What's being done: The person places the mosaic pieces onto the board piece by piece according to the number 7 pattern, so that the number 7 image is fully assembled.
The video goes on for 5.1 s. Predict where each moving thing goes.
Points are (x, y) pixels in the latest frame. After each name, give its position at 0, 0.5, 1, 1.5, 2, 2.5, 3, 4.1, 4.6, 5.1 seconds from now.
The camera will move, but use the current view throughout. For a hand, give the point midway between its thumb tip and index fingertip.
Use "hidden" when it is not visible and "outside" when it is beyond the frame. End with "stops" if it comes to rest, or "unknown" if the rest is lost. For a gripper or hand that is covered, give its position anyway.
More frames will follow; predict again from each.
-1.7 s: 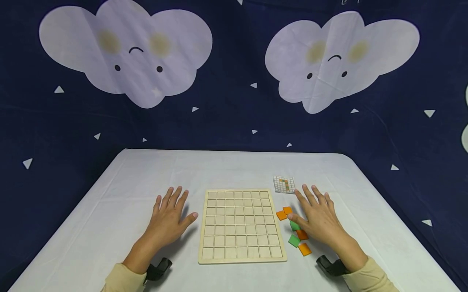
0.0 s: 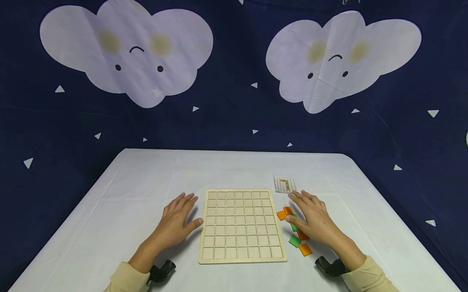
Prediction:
left hand: (200, 209) (202, 211) (204, 214) (205, 215) (207, 217) stops
right hand: (289, 207) (287, 208) (286, 209) (286, 210) (286, 211) (285, 211) (282, 215) (282, 217) (283, 218) (281, 214)

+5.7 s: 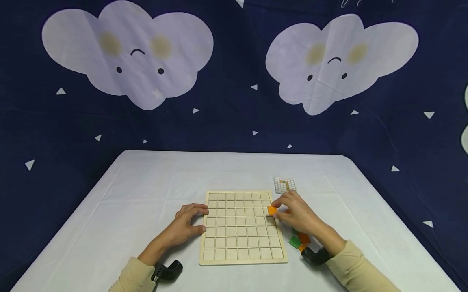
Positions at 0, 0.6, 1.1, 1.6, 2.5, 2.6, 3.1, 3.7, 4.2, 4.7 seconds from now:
orange square mosaic tile: (272, 210) (258, 206) (249, 205) (240, 203) (232, 202) stops
right hand: (274, 211) (260, 208) (252, 205) (242, 204) (233, 203) stops

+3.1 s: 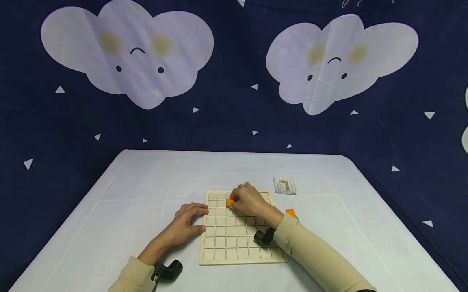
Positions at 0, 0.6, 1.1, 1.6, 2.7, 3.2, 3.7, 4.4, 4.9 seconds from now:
right hand: (231, 203) (231, 205) (231, 204) (232, 204) (248, 204) (264, 203) (277, 202) (291, 208) (297, 217)

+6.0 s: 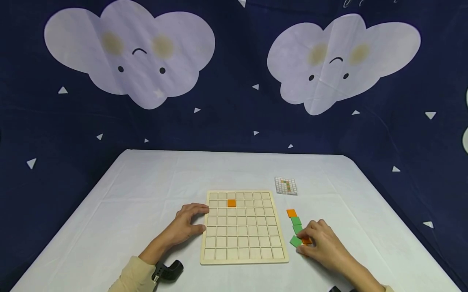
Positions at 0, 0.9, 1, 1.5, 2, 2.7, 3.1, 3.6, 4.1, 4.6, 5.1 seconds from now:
green square mosaic tile: (295, 242) (295, 242) (295, 241) (291, 235) (281, 223) (269, 210) (263, 205) (254, 200) (247, 199) (243, 198) (240, 198)
right hand: (298, 245) (298, 244) (297, 244) (294, 237) (284, 225) (273, 211) (266, 206) (257, 202) (250, 200) (246, 199) (243, 199)

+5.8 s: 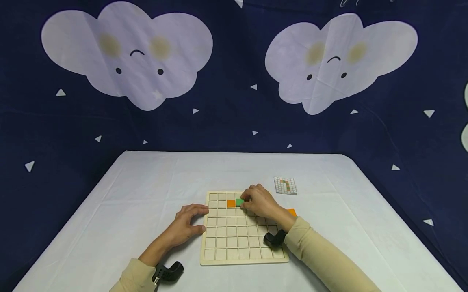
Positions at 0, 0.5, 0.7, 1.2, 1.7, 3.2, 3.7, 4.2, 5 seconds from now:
right hand: (242, 203) (242, 204) (242, 204) (241, 205) (242, 205) (269, 201) (282, 209) (294, 219) (307, 233)

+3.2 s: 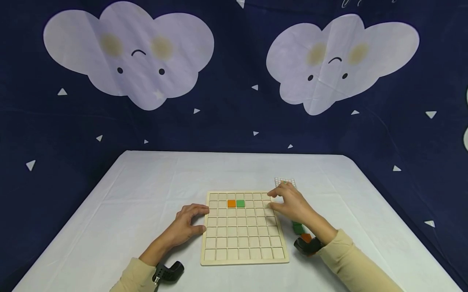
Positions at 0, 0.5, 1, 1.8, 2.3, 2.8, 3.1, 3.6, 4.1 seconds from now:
right hand: (269, 202) (282, 209) (294, 219) (308, 233) (311, 239) (311, 240) (310, 240) (310, 241) (307, 236)

